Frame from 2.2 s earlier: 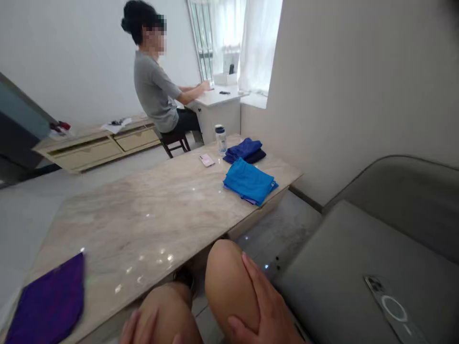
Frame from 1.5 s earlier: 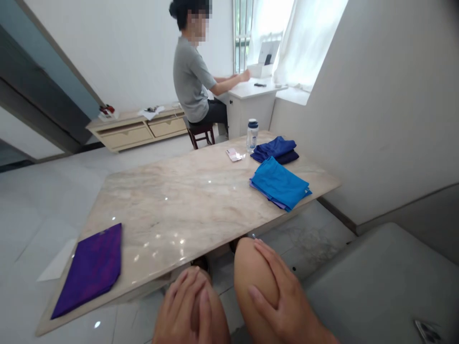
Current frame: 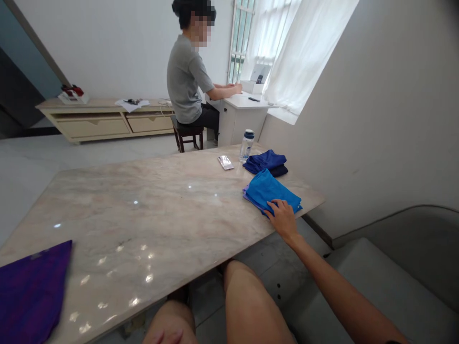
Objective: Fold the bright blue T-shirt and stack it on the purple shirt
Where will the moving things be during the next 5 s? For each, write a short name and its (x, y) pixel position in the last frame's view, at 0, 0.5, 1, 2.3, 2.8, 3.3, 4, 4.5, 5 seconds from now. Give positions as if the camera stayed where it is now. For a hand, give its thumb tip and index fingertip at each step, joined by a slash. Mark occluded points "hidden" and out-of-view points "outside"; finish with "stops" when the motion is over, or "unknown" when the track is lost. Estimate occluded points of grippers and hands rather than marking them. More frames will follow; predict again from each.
bright blue T-shirt: (271, 192) (269, 192) (258, 212) hidden hidden (232, 290) (171, 254) (178, 229) (183, 232)
right hand: (266, 209)/(266, 203) (285, 185)/(281, 183) (310, 61)/(303, 74) outside unknown

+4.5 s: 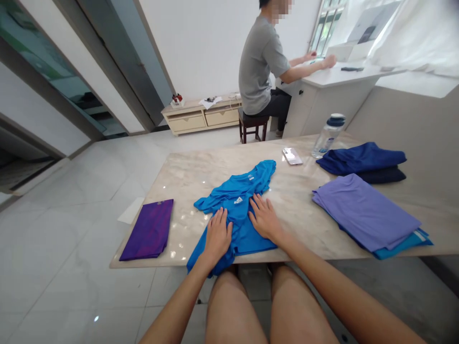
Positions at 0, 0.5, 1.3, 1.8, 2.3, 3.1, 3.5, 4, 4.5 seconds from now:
bright blue T-shirt: (238, 212) (242, 215) (242, 226) (245, 220) (240, 217) (245, 235) (247, 229) (251, 223) (251, 224)
left hand: (230, 223)/(228, 210) (228, 227)/(220, 212) (210, 235)/(204, 225) (213, 200)/(210, 190) (209, 222)/(209, 210) (193, 218)/(192, 217) (199, 202)/(197, 204) (185, 202)/(181, 201) (182, 201)/(179, 206)
right hand: (250, 212)/(248, 199) (267, 232)/(255, 224) (271, 225)/(266, 217) (264, 193)/(264, 184) (285, 230)/(282, 214) (292, 211)/(289, 207) (280, 191)/(283, 190) (288, 189)/(292, 184) (309, 211)/(309, 205)

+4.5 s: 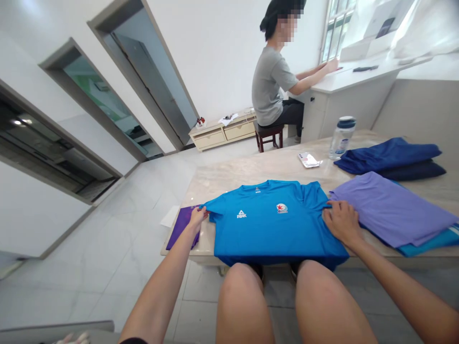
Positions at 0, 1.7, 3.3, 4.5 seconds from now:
bright blue T-shirt: (269, 223) (269, 224) (265, 226) (259, 228)
right hand: (326, 211)/(327, 205) (324, 210)/(324, 207) (329, 198)/(329, 202) (293, 201)/(289, 203)

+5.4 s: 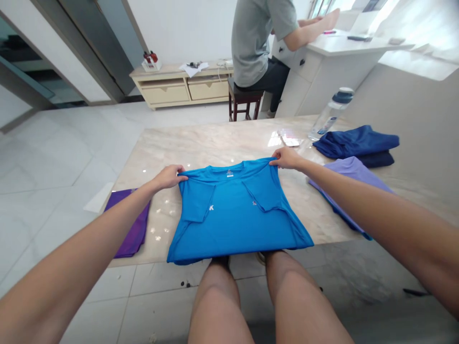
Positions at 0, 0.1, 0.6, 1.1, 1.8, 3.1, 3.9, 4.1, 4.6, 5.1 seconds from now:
bright blue T-shirt: (235, 210) (235, 207) (232, 180) (241, 209) (243, 214) (235, 225) (233, 216) (234, 212) (242, 214) (235, 214)
left hand: (189, 179)/(184, 177) (188, 167)/(184, 165) (183, 122)/(175, 124) (175, 215)/(174, 215) (188, 244)/(174, 236) (170, 248)/(172, 252) (196, 224)/(189, 206) (196, 218)/(192, 201) (253, 216)/(252, 216) (310, 230)/(296, 225)
right hand: (270, 166)/(272, 164) (269, 155)/(270, 153) (274, 113)/(277, 112) (305, 202)/(303, 203) (305, 234)/(302, 235) (312, 263)/(301, 257) (279, 228)/(277, 206) (279, 227)/(274, 208) (378, 313)/(361, 291) outside/(381, 330)

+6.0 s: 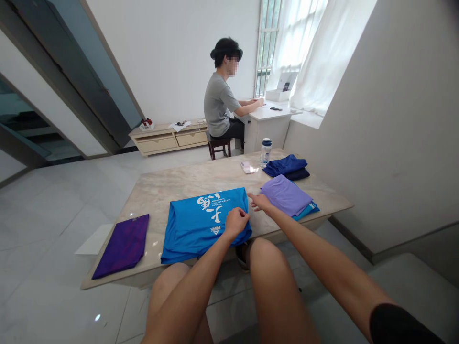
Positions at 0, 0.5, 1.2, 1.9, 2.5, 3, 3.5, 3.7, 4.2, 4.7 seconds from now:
bright blue T-shirt: (205, 222) (202, 224) (202, 226) (200, 225) (199, 228) (193, 226) (192, 229) (195, 229) (190, 229) (192, 232)
left hand: (245, 216)/(246, 218) (228, 227)/(226, 229) (229, 228)/(227, 230) (246, 226)/(242, 221) (235, 227)/(234, 229) (208, 236)/(203, 230) (200, 243)/(193, 237) (199, 236)/(193, 237) (185, 241)/(187, 235) (168, 245)/(167, 248)
right hand: (247, 194)/(249, 199) (230, 189)/(234, 188) (245, 225)/(251, 222) (246, 216)/(246, 219) (243, 198)/(240, 195) (213, 188)/(212, 187) (204, 195)/(204, 194) (204, 196)/(204, 195) (198, 191)/(199, 188) (184, 199)/(185, 200)

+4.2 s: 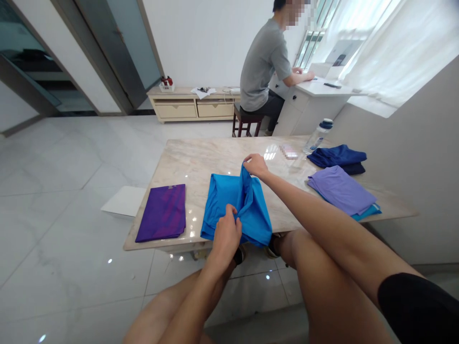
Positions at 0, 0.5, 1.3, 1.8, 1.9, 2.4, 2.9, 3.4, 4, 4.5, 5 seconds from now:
left hand: (234, 219)/(235, 213) (213, 219)/(209, 222) (210, 221)/(202, 226) (208, 219)/(205, 220) (205, 221)/(202, 222) (202, 218)/(200, 227) (202, 221)/(198, 229) (209, 212)/(205, 212) (224, 218)/(220, 204) (232, 225)/(222, 220) (207, 208)/(208, 210)
right hand: (244, 166)/(243, 163) (222, 173)/(222, 174) (230, 177)/(231, 176) (221, 173)/(223, 175) (221, 173)/(223, 173) (242, 185)/(244, 181) (247, 176)/(247, 176) (223, 178)/(226, 176) (241, 186)/(243, 177) (218, 195)/(216, 183) (241, 182)/(238, 178)

